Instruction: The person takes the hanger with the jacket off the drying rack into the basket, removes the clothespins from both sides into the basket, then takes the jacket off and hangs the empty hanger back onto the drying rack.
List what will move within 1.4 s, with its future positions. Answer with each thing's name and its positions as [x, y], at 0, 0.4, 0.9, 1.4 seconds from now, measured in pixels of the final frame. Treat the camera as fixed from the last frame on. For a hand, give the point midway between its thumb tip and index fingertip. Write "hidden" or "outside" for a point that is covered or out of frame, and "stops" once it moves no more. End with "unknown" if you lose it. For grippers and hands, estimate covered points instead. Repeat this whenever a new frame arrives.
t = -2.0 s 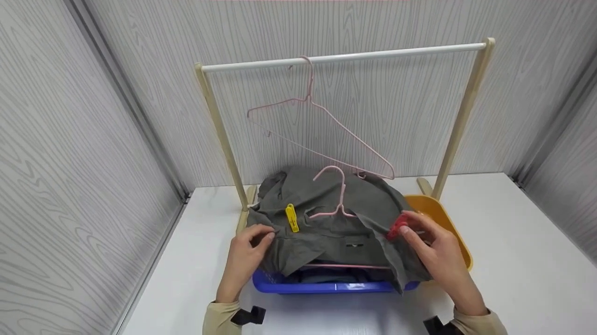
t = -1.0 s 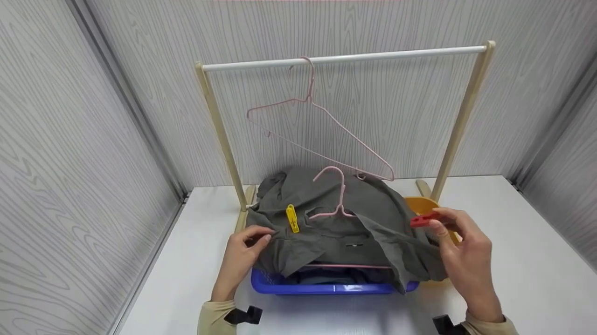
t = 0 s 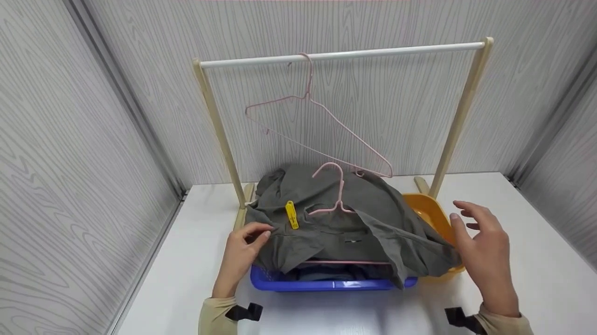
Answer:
right hand: [448, 205] [388, 221] [297, 220] [279, 212]

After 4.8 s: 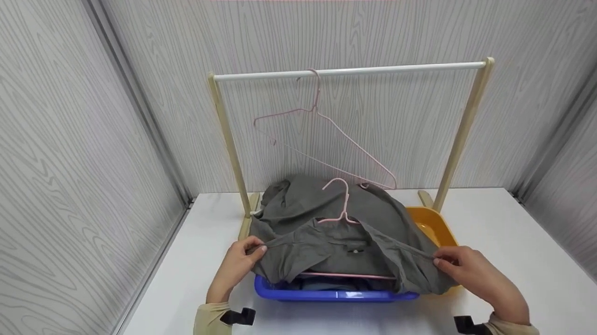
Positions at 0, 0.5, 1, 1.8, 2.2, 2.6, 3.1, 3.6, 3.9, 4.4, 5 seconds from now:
pink wire hanger: [344, 217] [339, 198] [328, 203] [325, 204] [334, 216] [344, 218] [358, 206] [344, 208] [348, 209] [358, 218] [327, 205]
left hand: [262, 243] [255, 229] [262, 228] [282, 231] [293, 234] [283, 228] [272, 236] [289, 239] [292, 239] [297, 243] [270, 233]
right hand: [426, 257] [432, 234] [433, 231] [419, 240] [404, 245] [408, 239] [421, 231] [403, 239] [386, 226] [375, 232] [402, 232]

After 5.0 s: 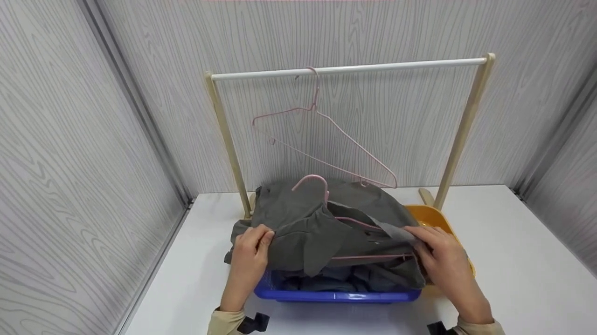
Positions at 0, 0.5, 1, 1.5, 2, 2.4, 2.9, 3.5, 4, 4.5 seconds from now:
pink wire hanger: [327, 205] [336, 199] [336, 196] [327, 210] [329, 207] [328, 217] [324, 219] [313, 212] [316, 211] [321, 213]
left hand: [270, 233] [266, 230] [266, 232] [282, 232] [281, 229] [282, 229] [278, 229] stops
right hand: [403, 231] [420, 230] [423, 223] [413, 228] [419, 225] [434, 225] [446, 216] [427, 223] [389, 238] [391, 240]

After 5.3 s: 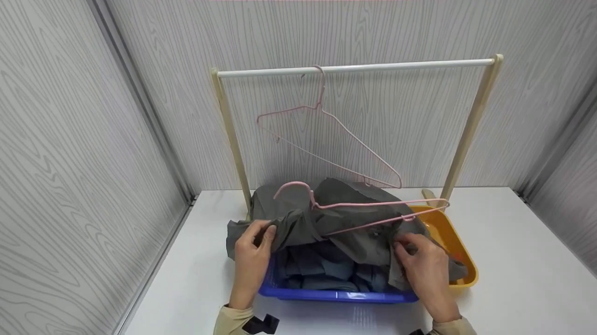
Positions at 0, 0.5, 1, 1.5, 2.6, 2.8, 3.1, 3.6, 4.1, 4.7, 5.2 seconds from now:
gray jacket: [337, 221] [336, 222] [339, 227] [337, 231] [339, 234] [338, 233] [337, 233] [334, 235] stops
pink wire hanger: [316, 207] [318, 204] [329, 207] [367, 230] [383, 241] [384, 238] [394, 234] [408, 233] [420, 228] [414, 230] [419, 229]
left hand: [274, 222] [273, 222] [281, 223] [306, 234] [321, 246] [322, 247] [314, 241] [298, 237] [319, 231] [320, 237] [301, 231]
right hand: [392, 237] [366, 250] [357, 268] [380, 232] [378, 241] [380, 241] [392, 236] [409, 238] [418, 231] [410, 229] [414, 226]

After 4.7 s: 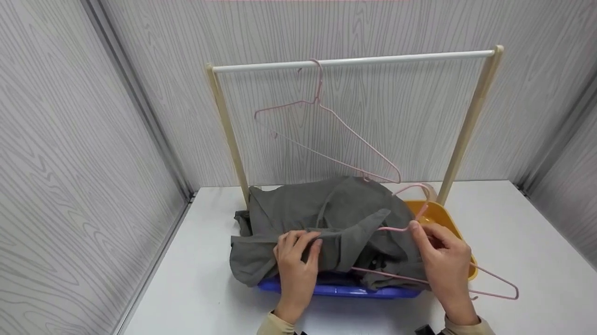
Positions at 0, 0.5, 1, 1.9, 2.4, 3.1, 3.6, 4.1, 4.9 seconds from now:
pink wire hanger: [413, 225] [418, 224] [412, 223] [401, 208] [406, 206] [414, 202] [420, 201] [448, 180] [429, 184]
left hand: [319, 233] [299, 227] [291, 225] [275, 220] [281, 220] [291, 221] [275, 219] [293, 221] [342, 259]
right hand: [409, 223] [413, 221] [408, 223] [439, 228] [445, 227] [453, 224] [460, 224] [482, 214] [463, 215]

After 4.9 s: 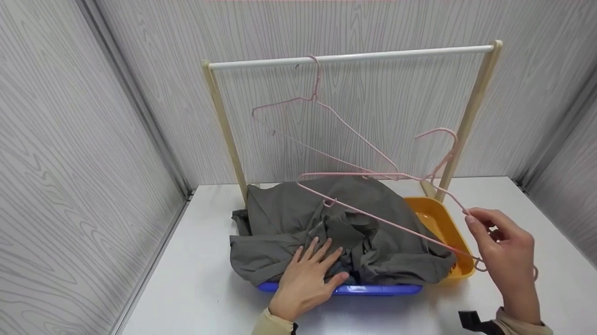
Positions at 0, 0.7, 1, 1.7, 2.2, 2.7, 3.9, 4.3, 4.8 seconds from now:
pink wire hanger: [427, 181] [417, 182] [413, 183] [402, 191] [399, 192] [402, 188] [399, 158] [410, 118] [412, 87]
left hand: [340, 256] [327, 243] [294, 226] [225, 159] [229, 144] stops
right hand: [462, 211] [456, 215] [454, 217] [448, 220] [443, 220] [443, 217] [432, 183] [444, 146] [446, 115]

